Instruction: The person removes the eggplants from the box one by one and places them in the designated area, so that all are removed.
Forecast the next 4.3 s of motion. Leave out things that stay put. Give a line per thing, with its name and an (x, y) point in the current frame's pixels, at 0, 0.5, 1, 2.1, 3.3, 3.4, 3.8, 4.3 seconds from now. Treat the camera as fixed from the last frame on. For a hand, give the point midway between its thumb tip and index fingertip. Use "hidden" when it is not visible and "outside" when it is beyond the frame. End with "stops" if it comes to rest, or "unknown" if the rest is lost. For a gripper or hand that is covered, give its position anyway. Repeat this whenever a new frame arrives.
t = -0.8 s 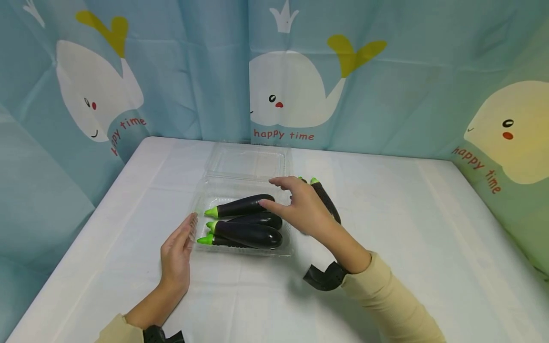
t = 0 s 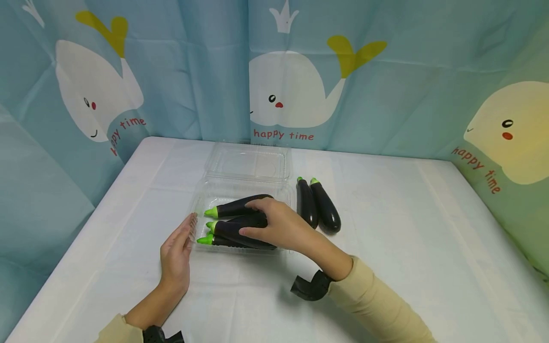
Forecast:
dark purple eggplant with green stem: (242, 232) (243, 230) (247, 215) (306, 186) (346, 192) (347, 193) (345, 196) (343, 201)
right hand: (255, 218) (250, 230) (259, 218) (319, 187) (357, 186) (357, 187) (358, 189) (355, 195)

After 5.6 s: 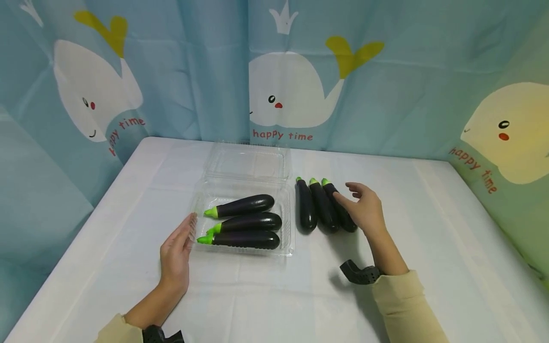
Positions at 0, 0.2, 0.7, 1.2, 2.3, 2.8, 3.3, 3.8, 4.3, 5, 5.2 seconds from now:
dark purple eggplant with green stem: (242, 206) (242, 206) (242, 206) (242, 206) (241, 207) (240, 207) (245, 187) (272, 174) (310, 175) (347, 180) (354, 182)
right hand: (351, 188) (340, 180) (305, 176) (279, 188) (257, 203) (256, 206) (264, 188) (291, 177) (328, 178) (365, 182) (371, 184)

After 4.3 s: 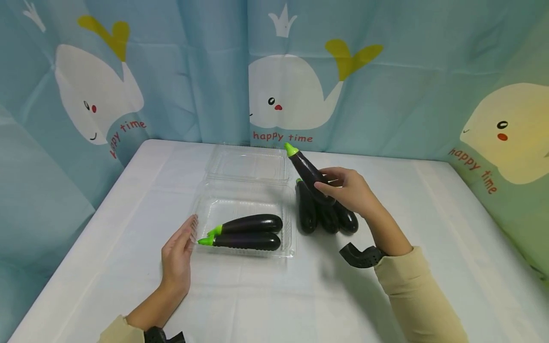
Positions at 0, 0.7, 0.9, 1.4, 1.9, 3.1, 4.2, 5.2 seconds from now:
dark purple eggplant with green stem: (310, 175) (347, 181) (354, 182) (362, 194) (362, 201) (359, 207) stops
right hand: (328, 178) (364, 182) (371, 184) (379, 194) (378, 201) (379, 200) (331, 178) (285, 206)

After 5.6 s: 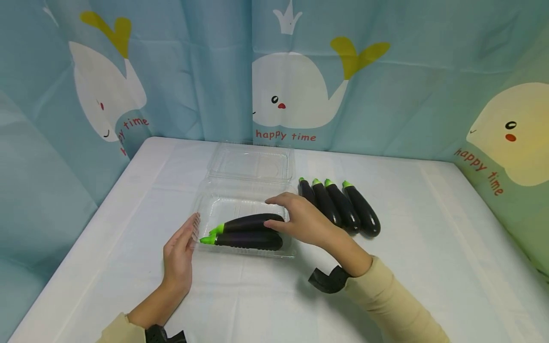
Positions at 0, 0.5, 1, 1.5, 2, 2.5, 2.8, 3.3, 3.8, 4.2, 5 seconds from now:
dark purple eggplant with green stem: (249, 223) (249, 223) (248, 222) (246, 215) (263, 192) (289, 185) (304, 182) (329, 180) (354, 180) (369, 187) (380, 200)
right hand: (276, 214) (270, 218) (267, 219) (266, 215) (283, 195) (307, 189) (324, 187) (348, 186) (373, 185) (387, 189) (398, 202)

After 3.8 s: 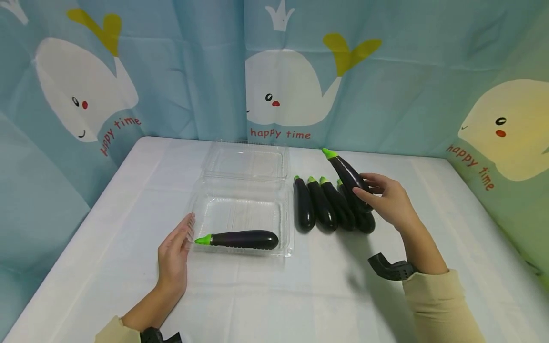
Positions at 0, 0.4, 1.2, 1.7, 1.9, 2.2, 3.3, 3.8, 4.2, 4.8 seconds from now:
dark purple eggplant with green stem: (348, 177) (363, 183) (375, 197) (373, 202) stops
right hand: (367, 182) (381, 186) (392, 198) (389, 202) (388, 203) (388, 204) (375, 181) (346, 183) (322, 197) (291, 217)

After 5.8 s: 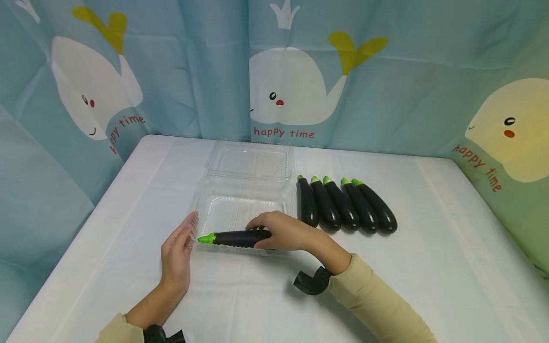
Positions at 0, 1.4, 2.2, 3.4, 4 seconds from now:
dark purple eggplant with green stem: (241, 238) (307, 189) (355, 188) (396, 196) (396, 201)
right hand: (261, 238) (329, 194) (376, 194) (413, 198) (414, 204)

